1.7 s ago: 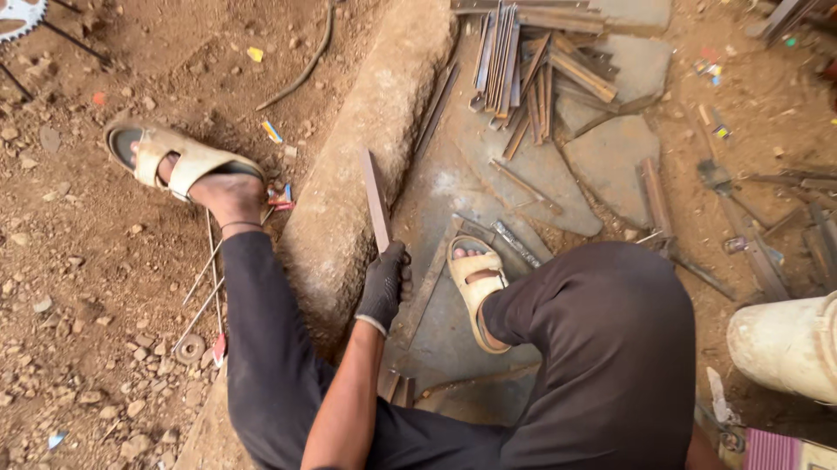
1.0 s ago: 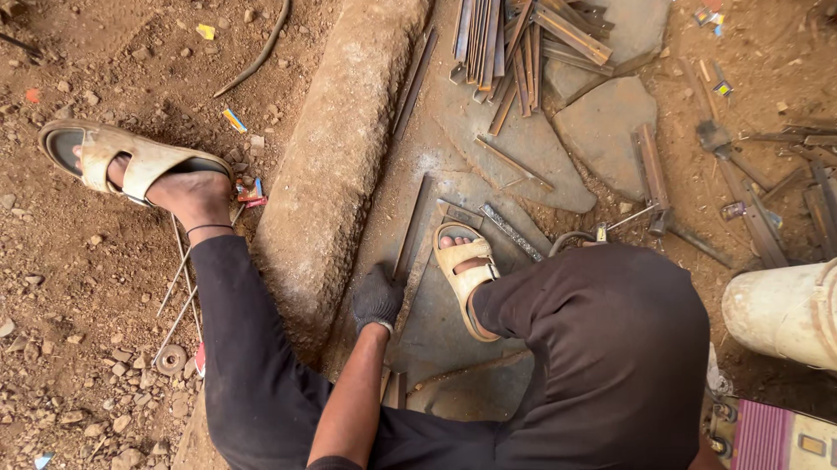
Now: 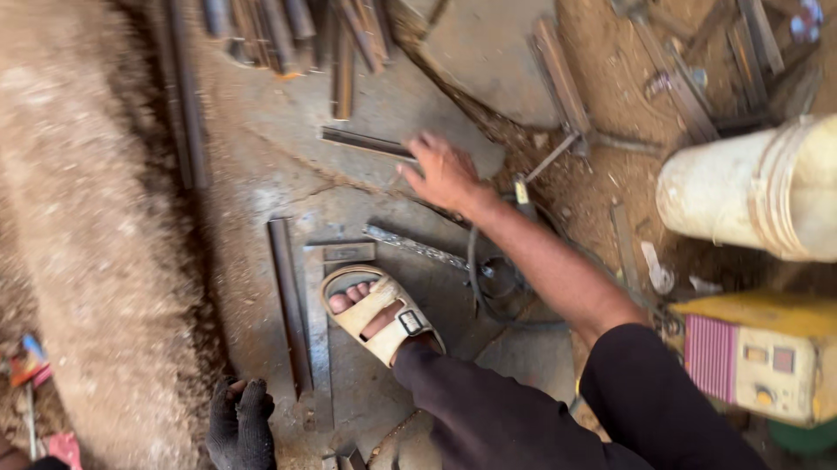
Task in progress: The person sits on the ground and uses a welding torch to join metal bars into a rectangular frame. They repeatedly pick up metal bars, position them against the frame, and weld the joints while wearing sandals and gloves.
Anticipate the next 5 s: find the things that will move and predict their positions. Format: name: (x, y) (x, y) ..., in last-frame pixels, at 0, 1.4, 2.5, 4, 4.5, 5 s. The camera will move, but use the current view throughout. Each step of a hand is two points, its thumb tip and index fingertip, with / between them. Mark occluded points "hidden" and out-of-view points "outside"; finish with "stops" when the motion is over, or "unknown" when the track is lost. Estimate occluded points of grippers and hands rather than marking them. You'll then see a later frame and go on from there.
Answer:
long rusty angle bar: (289, 307) (289, 307) (288, 288) (295, 280) (292, 282) (279, 273)
short angle bar with holes: (562, 76) hidden (339, 209) (331, 196) (343, 200) (346, 195)
left hand: (253, 385)/(245, 388) (300, 369)/(240, 371) (265, 380)/(262, 364) (300, 355)/(271, 340) (292, 357)/(267, 337) (303, 309)/(272, 286)
right hand: (404, 166)/(411, 141) (455, 117)/(449, 121) (350, 199)/(352, 195) (338, 196)/(337, 190) (417, 144)/(417, 133) (419, 188)/(416, 178)

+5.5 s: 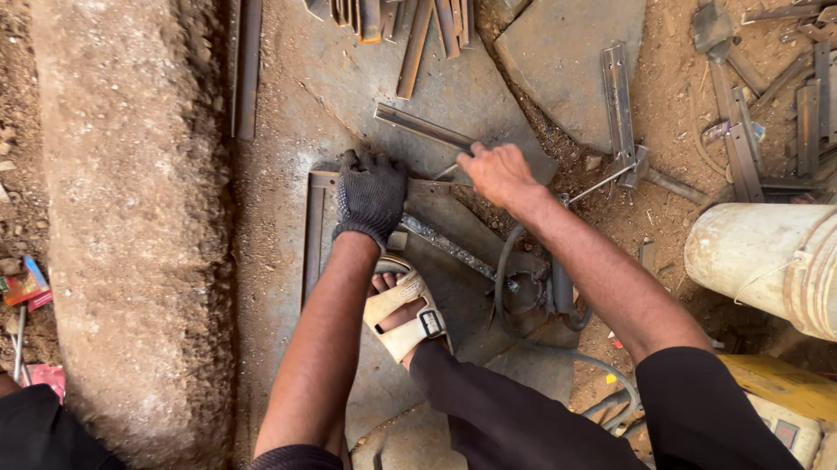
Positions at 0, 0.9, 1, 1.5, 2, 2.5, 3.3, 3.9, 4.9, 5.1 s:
short angle bar with holes: (411, 187) (409, 182) (407, 184) (407, 184) (407, 187) (390, 179) (390, 179) (390, 179) (281, 197) (258, 210)
weld-spattered metal bar: (449, 247) (449, 247) (449, 247) (449, 247) (449, 247) (442, 229) (457, 214) hidden hidden hidden
left hand: (399, 181)/(395, 166) (402, 176)/(399, 170) (402, 177)/(398, 172) (401, 181)/(398, 174) (409, 197)/(399, 161) (321, 331)/(292, 312) (325, 336)/(298, 310) (327, 336)/(297, 308) (329, 330)/(300, 303) (330, 329)/(299, 303)
right hand: (480, 175)/(472, 164) (456, 170)/(451, 167) (457, 169)/(451, 166) (462, 163)/(456, 159) (472, 157)/(460, 147) (442, 252)/(456, 227) (451, 231)/(467, 209) (410, 201)/(427, 161) (332, 176)/(330, 158) (332, 177)/(331, 158)

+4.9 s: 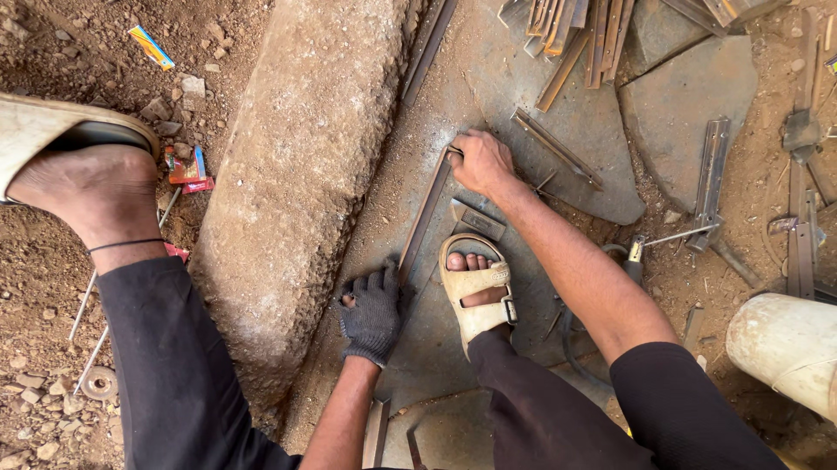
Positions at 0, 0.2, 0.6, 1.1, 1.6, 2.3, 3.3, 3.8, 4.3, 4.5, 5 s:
short angle bar with holes: (455, 150) (457, 150) (483, 175) (483, 175) (483, 175) (483, 175) (466, 169) (474, 175) (487, 179) stops
steel try square: (475, 218) (475, 218) (462, 209) (463, 208) (466, 181) (466, 179) (470, 181) (474, 184) stops
right hand: (453, 158)/(455, 143) (453, 158)/(455, 143) (463, 212)/(474, 195) (465, 225)/(475, 205) (469, 200)/(479, 180) (465, 199)/(480, 177) (476, 202)/(487, 158) (482, 205)/(497, 165) (487, 212)/(495, 204) stops

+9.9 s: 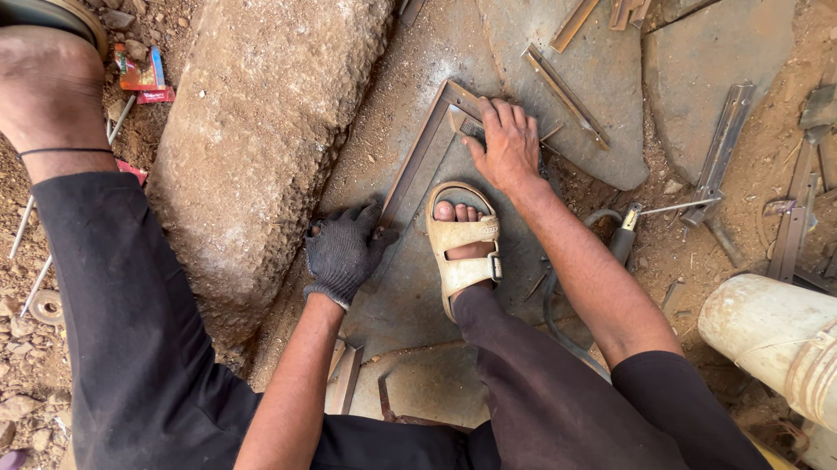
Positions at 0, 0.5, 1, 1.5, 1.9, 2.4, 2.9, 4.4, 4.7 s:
short angle bar with holes: (471, 103) (504, 123) stops
welding electrode holder with rod: (623, 243) (634, 240) (647, 237) (625, 259) (671, 225) (557, 213) (515, 197) (590, 246) (607, 265)
right hand: (467, 142)/(485, 97) (497, 145)/(532, 107) (597, 218)/(638, 205) (608, 257)/(653, 259) (651, 223)/(689, 219) (552, 222)/(549, 199) (508, 195)/(510, 178) (589, 249)/(582, 242) (603, 267)/(598, 257)

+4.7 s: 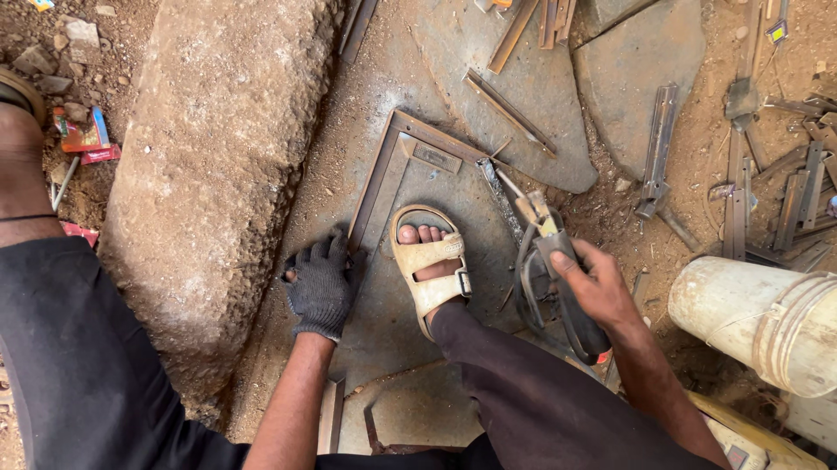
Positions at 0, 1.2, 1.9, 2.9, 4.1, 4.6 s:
welding electrode holder with rod: (556, 253) (555, 254) (556, 253) (555, 256) hidden (434, 226)
right hand: (554, 256)/(550, 248) (555, 257)/(548, 251) (555, 257)/(549, 251) (555, 260)/(549, 252) (539, 264)/(546, 245) (425, 236)/(433, 208)

